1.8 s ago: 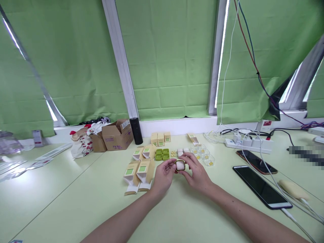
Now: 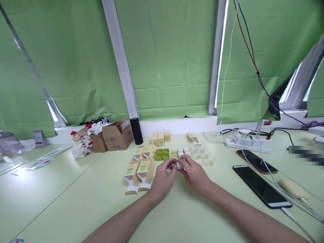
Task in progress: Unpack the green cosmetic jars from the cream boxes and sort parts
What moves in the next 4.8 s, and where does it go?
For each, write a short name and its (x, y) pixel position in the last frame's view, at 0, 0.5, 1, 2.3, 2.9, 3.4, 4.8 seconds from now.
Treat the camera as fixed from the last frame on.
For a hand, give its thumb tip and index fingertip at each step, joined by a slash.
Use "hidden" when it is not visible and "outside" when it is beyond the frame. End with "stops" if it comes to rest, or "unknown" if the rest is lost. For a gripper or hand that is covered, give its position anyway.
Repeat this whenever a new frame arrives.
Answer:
green square jar shell: (175, 164) (174, 165) (176, 164) (176, 164) (176, 164) (176, 163) (170, 159)
white inner jar cup: (180, 165) (179, 165) (181, 164) (179, 164) (181, 163) (181, 163) (190, 152)
left hand: (176, 167)/(178, 161) (175, 171)/(177, 160) (176, 173)/(176, 162) (176, 166)/(180, 163) (178, 168)/(178, 160) (181, 167)/(178, 160) (172, 160)/(168, 154)
right hand: (183, 168)/(176, 162) (187, 170)/(176, 161) (182, 168)/(179, 162) (182, 168)/(176, 163) (182, 167)/(178, 161) (180, 164)/(179, 162) (193, 151)/(190, 149)

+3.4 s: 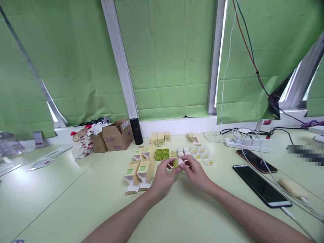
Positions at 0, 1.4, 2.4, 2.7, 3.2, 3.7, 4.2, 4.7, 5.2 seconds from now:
green square jar shell: (176, 163) (170, 159) (171, 160) (171, 160) (172, 160) (173, 160) (174, 160) (178, 163) (180, 164)
white inner jar cup: (181, 163) (190, 152) (188, 155) (188, 156) (188, 157) (189, 158) hidden hidden hidden
left hand: (181, 167)/(178, 160) (172, 160)/(168, 154) (172, 161)/(169, 154) (173, 161)/(169, 155) (173, 162)/(170, 155) (174, 163)/(170, 156) (176, 165)/(171, 157) (179, 168)/(176, 167) (177, 164)/(175, 164)
right hand: (180, 164)/(179, 162) (193, 151)/(190, 148) (192, 158)/(186, 152) (192, 158)/(188, 155) (192, 160)/(188, 157) (192, 159)/(188, 157) (181, 171)/(179, 160) stops

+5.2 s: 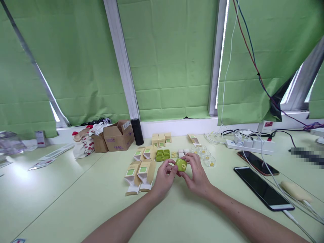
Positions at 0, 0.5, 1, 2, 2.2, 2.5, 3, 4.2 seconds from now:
small gold emblem: (184, 166) (183, 166) (177, 164) hidden hidden hidden hidden (176, 162)
left hand: (178, 165)/(176, 165) (178, 166)/(175, 166) (176, 165)/(173, 164) (174, 165)/(174, 161) (174, 165)/(173, 162) (173, 165)/(173, 165) (174, 166)/(173, 167) (177, 168)/(174, 156)
right hand: (183, 171)/(182, 160) (183, 172)/(181, 161) (179, 171)/(178, 160) (177, 168)/(175, 157) (177, 168)/(175, 157) (177, 169)/(174, 158) (177, 171)/(174, 159) (181, 166)/(178, 155)

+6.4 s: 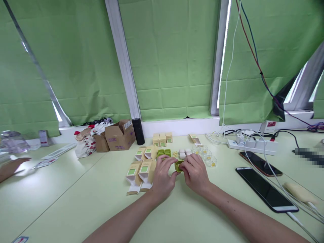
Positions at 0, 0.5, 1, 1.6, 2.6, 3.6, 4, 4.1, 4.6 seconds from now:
green square jar shell: (179, 166) (179, 166) (178, 165) (178, 165) (178, 164) (166, 154) stops
left hand: (176, 171)/(178, 161) (176, 170)/(178, 161) (176, 169)/(178, 161) (175, 168)/(177, 160) (175, 169)/(176, 160) (167, 158)/(162, 151) stops
right hand: (185, 165)/(182, 169) (185, 165)/(182, 169) (184, 165)/(181, 169) (184, 165)/(181, 169) (183, 166)/(181, 170) (184, 159)/(182, 162) (179, 158)/(177, 160) stops

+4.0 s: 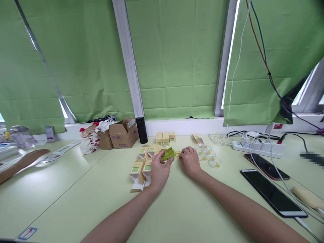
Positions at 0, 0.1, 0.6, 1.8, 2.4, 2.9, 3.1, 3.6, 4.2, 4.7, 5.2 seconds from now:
green square jar shell: (170, 153) (170, 153) (169, 153) (171, 160) stops
left hand: (171, 157)/(166, 150) (171, 157)/(166, 150) (171, 156)/(166, 150) (170, 156)/(171, 158) (166, 167)/(169, 171) (165, 167)/(169, 170) (165, 167)/(169, 170) (165, 167)/(169, 169) (158, 148)/(162, 147) (161, 139)/(161, 136) (171, 140)/(170, 133)
right hand: (183, 157)/(180, 159) (182, 157)/(180, 159) (184, 158)/(181, 160) (179, 187)/(177, 189) (179, 187)/(178, 189) (178, 187)/(178, 189) (178, 187)/(178, 190) (178, 187)/(178, 189) (179, 187)/(179, 190) (179, 187)/(179, 190) (179, 187)/(178, 188)

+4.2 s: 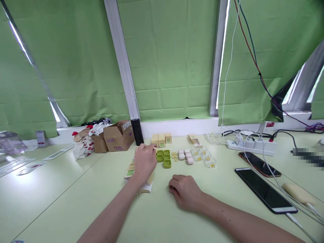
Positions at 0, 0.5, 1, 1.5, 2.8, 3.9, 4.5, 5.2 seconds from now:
small cream box: (161, 141) (161, 141) (163, 140) hidden (177, 173) (175, 174) (175, 173) (173, 170)
left hand: (153, 151)/(157, 149) (156, 142)/(156, 138) (166, 142)/(165, 135) unknown
right hand: (174, 190)/(174, 192) (174, 190)/(175, 192) (174, 190)/(173, 190) (174, 191)/(170, 187) (188, 170)/(183, 162) (188, 170)/(184, 164) (190, 169)/(184, 163) (183, 172)/(183, 163)

